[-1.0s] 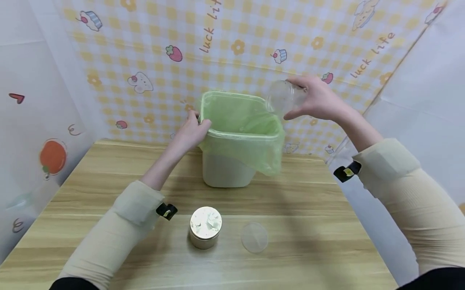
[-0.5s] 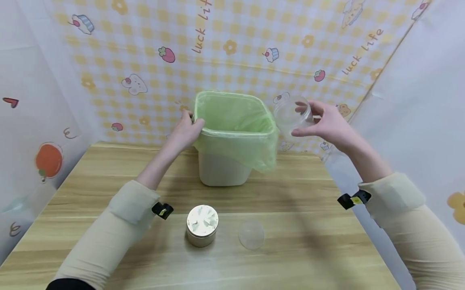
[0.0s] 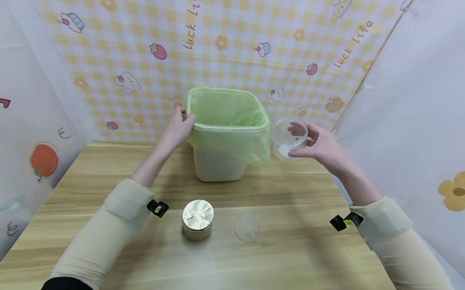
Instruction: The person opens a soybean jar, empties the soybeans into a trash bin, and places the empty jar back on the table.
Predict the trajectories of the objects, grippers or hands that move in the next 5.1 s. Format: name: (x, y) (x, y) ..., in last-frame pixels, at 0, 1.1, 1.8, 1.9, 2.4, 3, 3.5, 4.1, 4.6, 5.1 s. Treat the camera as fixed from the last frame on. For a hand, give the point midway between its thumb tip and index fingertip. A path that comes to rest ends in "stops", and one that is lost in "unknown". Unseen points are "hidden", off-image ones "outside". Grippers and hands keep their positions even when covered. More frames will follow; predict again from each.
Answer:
clear plastic tub: (289, 139) (282, 198) (277, 212) stops
left hand: (187, 114) (183, 116) (181, 131) (180, 134) (178, 147) (187, 173) (190, 187) (194, 199) (195, 208) (199, 209)
right hand: (287, 138) (281, 199) (278, 214) (278, 214) (284, 206) (264, 188) (227, 196) (202, 211) (195, 218) (195, 220)

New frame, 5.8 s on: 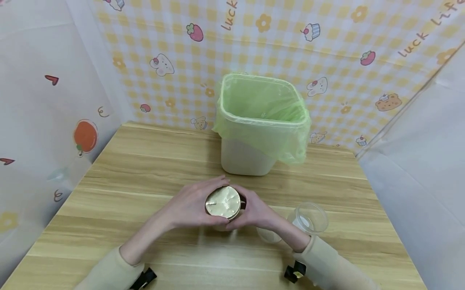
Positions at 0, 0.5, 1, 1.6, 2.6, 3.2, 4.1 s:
gold metal jar lid: (223, 203) (224, 197) (227, 193) (229, 197) (232, 189) (226, 197) (228, 188)
clear soybean jar: (225, 220) (230, 211) (234, 205) (232, 213) (239, 199) (230, 213) (239, 199)
left hand: (226, 202) (226, 196) (229, 192) (233, 197) (233, 188) (228, 195) (228, 189)
right hand: (219, 210) (222, 203) (225, 199) (226, 202) (228, 195) (224, 204) (228, 195)

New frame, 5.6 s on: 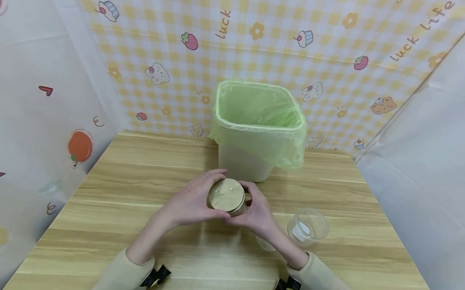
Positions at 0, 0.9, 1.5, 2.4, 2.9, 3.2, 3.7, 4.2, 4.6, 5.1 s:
gold metal jar lid: (227, 196) (223, 215) (226, 197) (223, 208) (224, 199) (225, 195) (221, 193) (206, 195) (200, 199) (205, 215)
clear soybean jar: (234, 209) (225, 234) (232, 210) (225, 226) (231, 212) (233, 208) (235, 204) (242, 197) (250, 196) (260, 191)
left hand: (225, 198) (223, 218) (226, 199) (225, 209) (227, 202) (226, 198) (222, 196) (207, 196) (199, 198) (203, 215)
right hand: (226, 203) (222, 220) (225, 204) (222, 215) (223, 207) (224, 205) (228, 205) (240, 200) (248, 197) (259, 193)

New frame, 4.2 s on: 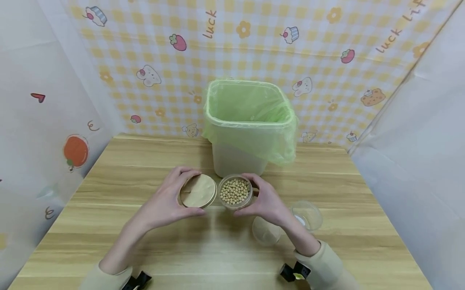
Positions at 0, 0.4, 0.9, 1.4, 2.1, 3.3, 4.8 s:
gold metal jar lid: (198, 192) (193, 196) (200, 213) (203, 221) (202, 224) stops
clear soybean jar: (235, 193) (243, 192) (252, 186) (261, 181) (278, 163) (300, 123) (277, 79)
left hand: (200, 194) (193, 196) (198, 213) (201, 220) (199, 223) (200, 174) (204, 110)
right hand: (233, 197) (241, 193) (251, 188) (259, 183) (275, 165) (298, 121) (274, 74)

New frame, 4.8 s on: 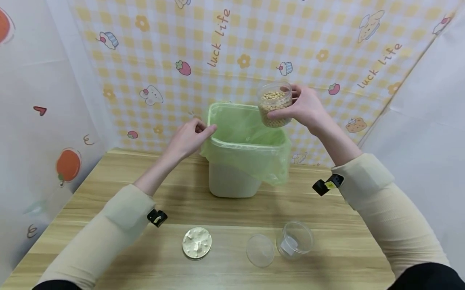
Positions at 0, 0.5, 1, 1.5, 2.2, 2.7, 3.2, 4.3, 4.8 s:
clear soybean jar: (275, 105) (266, 101) (263, 102) stops
right hand: (273, 100) (263, 98) (260, 100) (256, 103) (257, 105) (258, 104) (259, 103) stops

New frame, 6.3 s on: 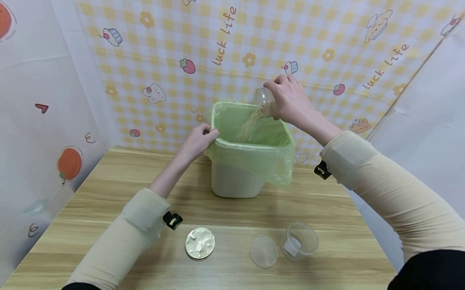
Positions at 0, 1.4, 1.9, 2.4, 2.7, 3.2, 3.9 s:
clear soybean jar: (267, 102) (264, 102) (262, 102) (262, 103) (263, 105) (265, 104) (278, 105)
right hand: (269, 99) (270, 92) (264, 93) (258, 97) (261, 97) (264, 96) (277, 103)

